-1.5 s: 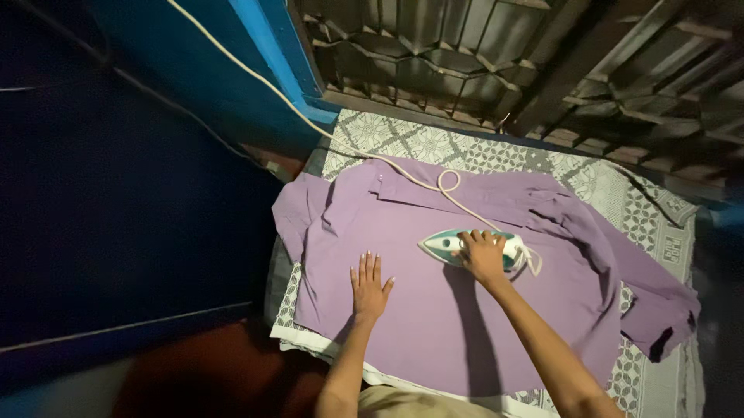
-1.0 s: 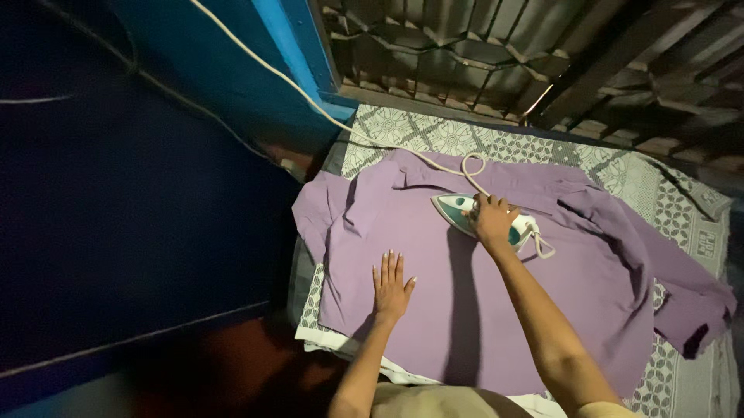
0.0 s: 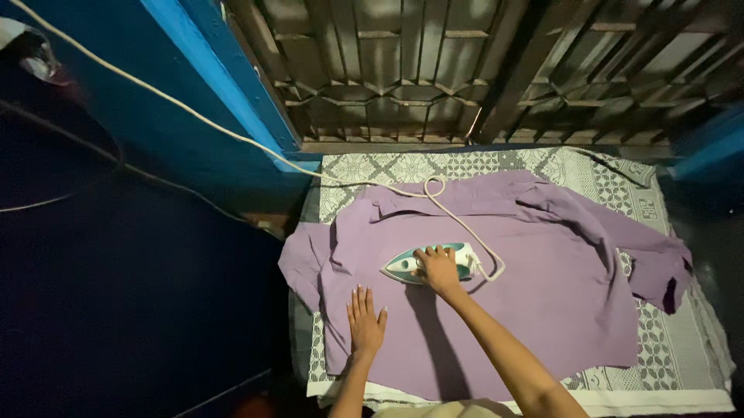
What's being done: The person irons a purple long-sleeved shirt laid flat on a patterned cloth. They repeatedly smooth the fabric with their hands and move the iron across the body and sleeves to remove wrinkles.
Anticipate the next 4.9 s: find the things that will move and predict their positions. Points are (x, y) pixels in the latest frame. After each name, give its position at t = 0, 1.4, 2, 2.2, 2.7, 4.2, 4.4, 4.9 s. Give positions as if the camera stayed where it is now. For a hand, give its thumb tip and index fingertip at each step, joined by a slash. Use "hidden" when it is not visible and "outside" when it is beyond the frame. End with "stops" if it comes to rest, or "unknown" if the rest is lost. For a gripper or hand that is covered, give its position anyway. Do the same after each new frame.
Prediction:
teal and white steam iron: (430, 265) (426, 240) (459, 282) (489, 277) (581, 214) (628, 153) stops
left hand: (385, 307)/(366, 285) (383, 313)/(365, 289) (389, 310)/(365, 287) (405, 304)/(382, 282) (498, 280)/(454, 260) (499, 281)/(455, 260) (500, 281)/(462, 263) (494, 277)/(466, 261)
right hand: (413, 274)/(417, 254) (407, 243)/(413, 224) (447, 295)/(452, 274) (490, 290)/(495, 269) (606, 226)/(605, 206) (578, 292)/(590, 273) stops

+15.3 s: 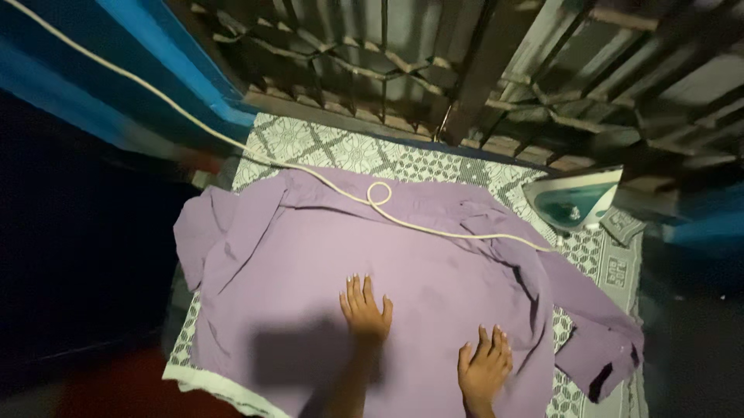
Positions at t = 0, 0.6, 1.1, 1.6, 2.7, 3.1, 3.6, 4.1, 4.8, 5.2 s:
teal and white steam iron: (572, 201) (572, 201) (572, 201) (572, 201) (572, 201) (572, 201) (572, 201) (572, 201) (577, 199) (510, 203)
left hand: (385, 297)/(365, 277) (386, 301)/(367, 279) (359, 323)/(352, 296) (290, 365)/(259, 345) (304, 410)/(303, 401) (344, 365)/(345, 354) (384, 356)/(367, 307) (384, 367)/(369, 319) (368, 390)/(356, 349) (364, 387)/(352, 348)
right hand: (469, 344)/(484, 328) (471, 346)/(486, 329) (472, 352)/(488, 335) (456, 393)/(473, 363) outside (436, 402)/(439, 384) (408, 361)/(426, 313) (546, 279)/(576, 273) (574, 203)/(599, 191) (533, 231)/(535, 215)

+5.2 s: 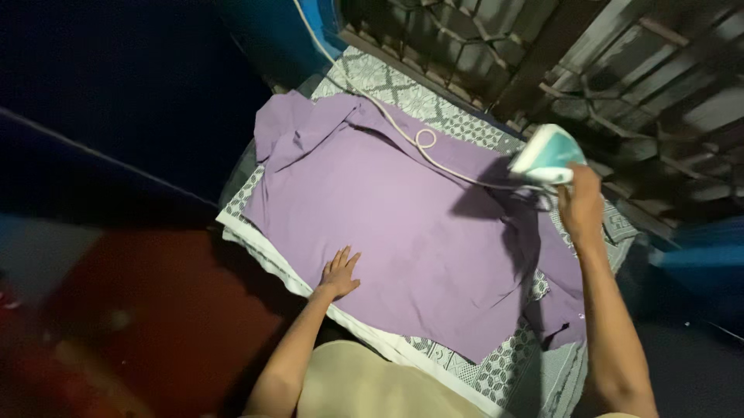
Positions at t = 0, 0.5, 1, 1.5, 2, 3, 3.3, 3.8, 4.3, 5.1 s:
teal and white steam iron: (548, 157) (453, 240) (460, 247) (482, 242) (485, 253) (468, 271) (453, 286) (450, 284) (476, 277) (469, 286)
left hand: (358, 284)/(358, 252) (350, 275)/(362, 255) (345, 267)/(362, 254) (346, 276)/(362, 258) (350, 278)/(362, 254) (351, 292)/(357, 255) (350, 299)/(357, 261) (348, 298)/(356, 271) (347, 293)/(348, 291) (350, 292)/(350, 290)
right hand: (556, 184)/(564, 170) (466, 250)/(449, 239) (469, 258)/(460, 250) (487, 253)/(482, 252) (491, 263)/(485, 260) (474, 285)/(466, 279) (461, 304)/(451, 293) (457, 302)/(446, 291) (481, 287)/(471, 281) (478, 296)/(469, 296)

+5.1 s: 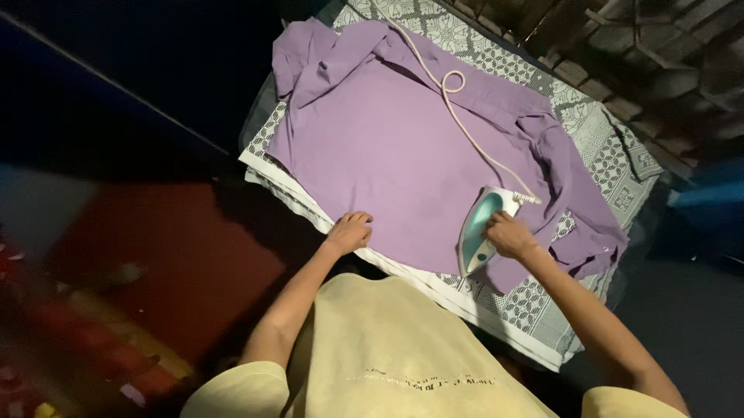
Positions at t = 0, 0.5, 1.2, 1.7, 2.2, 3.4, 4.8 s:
teal and white steam iron: (486, 229) (484, 238) (477, 236) (470, 233) (474, 237) (419, 231) (443, 233)
left hand: (365, 239)/(365, 237) (365, 214)/(366, 206) (361, 218)/(354, 209) (336, 208)/(324, 203) (308, 194)/(293, 197) (294, 200)/(291, 201) (373, 217)/(369, 185)
right hand: (495, 239)/(485, 238) (490, 266)/(486, 250) (483, 262)/(476, 246) (475, 218)/(487, 226) (476, 233)/(491, 244) (419, 231)/(434, 243) (446, 231)/(451, 230)

